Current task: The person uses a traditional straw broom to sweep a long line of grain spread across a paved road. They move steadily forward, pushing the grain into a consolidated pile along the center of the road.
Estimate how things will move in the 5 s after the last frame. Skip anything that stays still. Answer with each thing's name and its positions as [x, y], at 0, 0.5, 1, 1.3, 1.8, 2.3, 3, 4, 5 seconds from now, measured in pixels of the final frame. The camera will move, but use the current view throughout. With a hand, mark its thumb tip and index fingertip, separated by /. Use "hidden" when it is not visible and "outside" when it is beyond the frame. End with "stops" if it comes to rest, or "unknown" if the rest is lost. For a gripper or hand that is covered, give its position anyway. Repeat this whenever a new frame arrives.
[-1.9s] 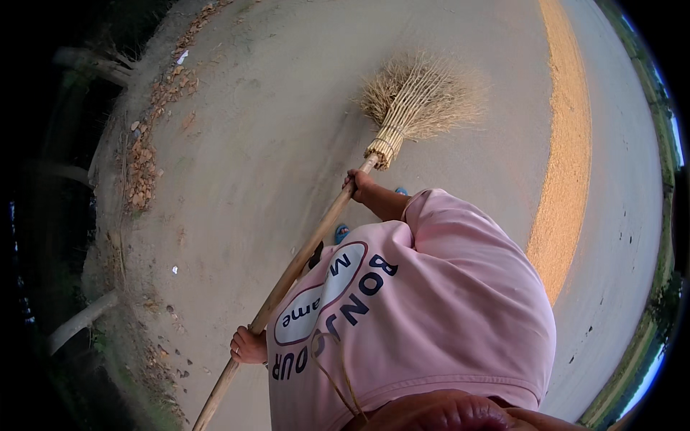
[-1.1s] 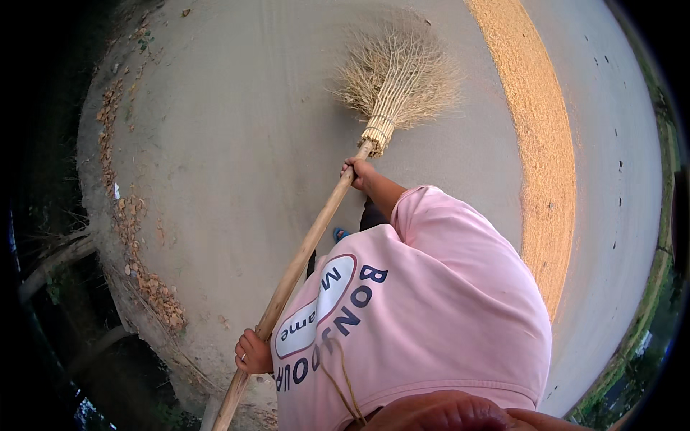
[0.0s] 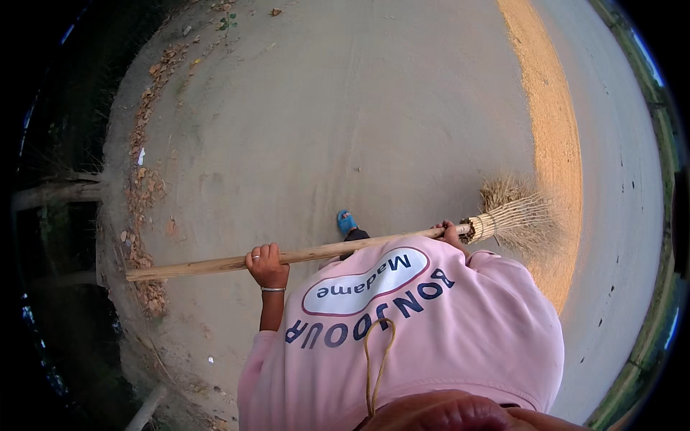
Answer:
straw broom with long wooden handle: [440, 232] [348, 169] [331, 154] [399, 149] [473, 191] [473, 172] [375, 88] [445, 84] [476, 78]
left hand: [277, 257]/[279, 254] [256, 345]/[258, 350] [262, 353]/[264, 361] [234, 268]/[235, 275] [306, 155]/[310, 151] [309, 150]/[312, 145] [279, 245]/[280, 246] [299, 76]/[303, 81] [326, 53]/[328, 49]
right hand: [443, 220]/[443, 223] [333, 179]/[334, 180] [313, 173]/[314, 174] [374, 161]/[375, 162] [457, 197]/[457, 198] [469, 178]/[466, 180] [362, 105]/[364, 107] [430, 107]/[430, 107] [467, 103]/[467, 104]

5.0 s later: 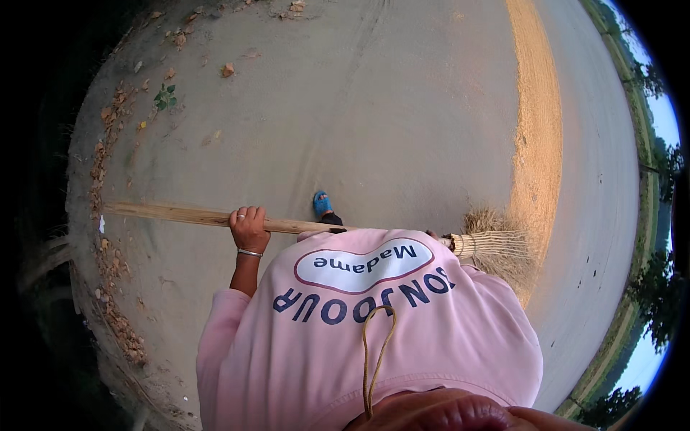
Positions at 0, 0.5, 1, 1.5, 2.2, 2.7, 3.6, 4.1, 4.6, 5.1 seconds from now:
straw broom with long wooden handle: [437, 242] [349, 144] [318, 132] [434, 115] outside hidden hidden hidden hidden hidden
left hand: [260, 219]/[261, 217] [218, 305]/[219, 310] [219, 337]/[223, 344] [218, 136]/[219, 142] outside unknown
right hand: [426, 229]/[425, 231] [331, 151]/[333, 153] [296, 148]/[298, 150] [408, 123]/[408, 125] [502, 29]/[502, 31] outside unknown

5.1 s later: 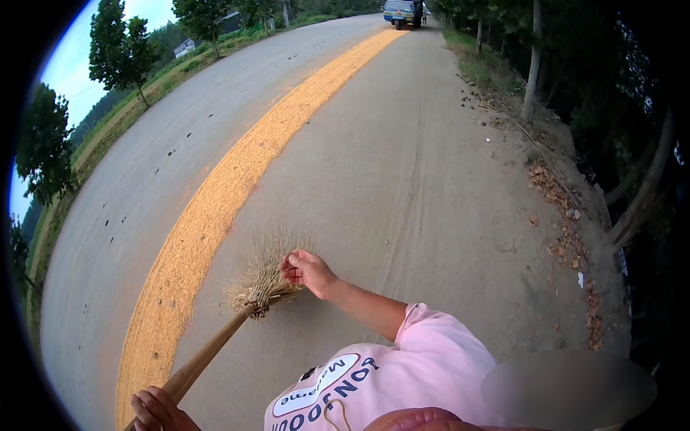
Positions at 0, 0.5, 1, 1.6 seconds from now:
straw broom with long wooden handle: [239, 319] [239, 336] [296, 326] [379, 335]
left hand: [149, 410]/[149, 407] outside outside outside
right hand: [293, 258]/[289, 262] [309, 331]/[311, 333] [316, 288]/[306, 306] [381, 294]/[384, 303]

